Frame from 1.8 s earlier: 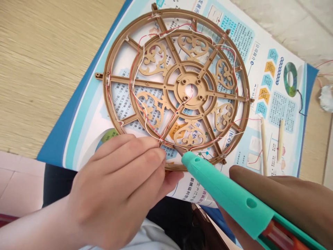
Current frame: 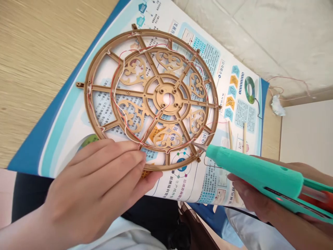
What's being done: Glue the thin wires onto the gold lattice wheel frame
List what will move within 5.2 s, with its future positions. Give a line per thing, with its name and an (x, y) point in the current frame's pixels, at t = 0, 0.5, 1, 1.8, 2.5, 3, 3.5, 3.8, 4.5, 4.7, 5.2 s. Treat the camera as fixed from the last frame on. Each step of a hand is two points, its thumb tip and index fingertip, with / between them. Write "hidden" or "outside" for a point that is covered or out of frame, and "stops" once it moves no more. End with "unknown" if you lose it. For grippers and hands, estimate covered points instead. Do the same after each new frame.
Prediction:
teal hot glue gun: hidden hidden (252, 182) (251, 184) (248, 184) (244, 184) (246, 178) (239, 179) (238, 178) (243, 177) (242, 179)
left hand: (149, 173)/(150, 177) (149, 170)/(148, 171) (151, 173)/(150, 173) (148, 171)/(147, 175) (147, 172)/(147, 173) (151, 171)/(150, 174) (149, 165)/(150, 177) (157, 180)/(155, 178) (151, 172)/(152, 176) (154, 172)/(152, 172) (146, 171)/(149, 174)

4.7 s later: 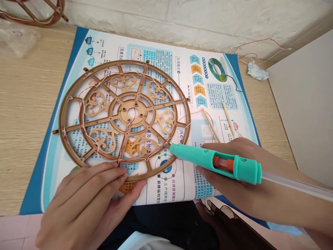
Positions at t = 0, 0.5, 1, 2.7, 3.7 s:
teal hot glue gun: (214, 161) (215, 163) (215, 163) outside (225, 54)
left hand: (135, 182)/(131, 182) (126, 183)/(132, 185) (129, 190)/(135, 184) (130, 185)/(122, 195) (136, 191)/(119, 200)
right hand: (200, 169)/(220, 181) (196, 170)/(219, 183) (194, 170)/(217, 182) (298, 94)/(278, 103) (249, 78)/(244, 77)

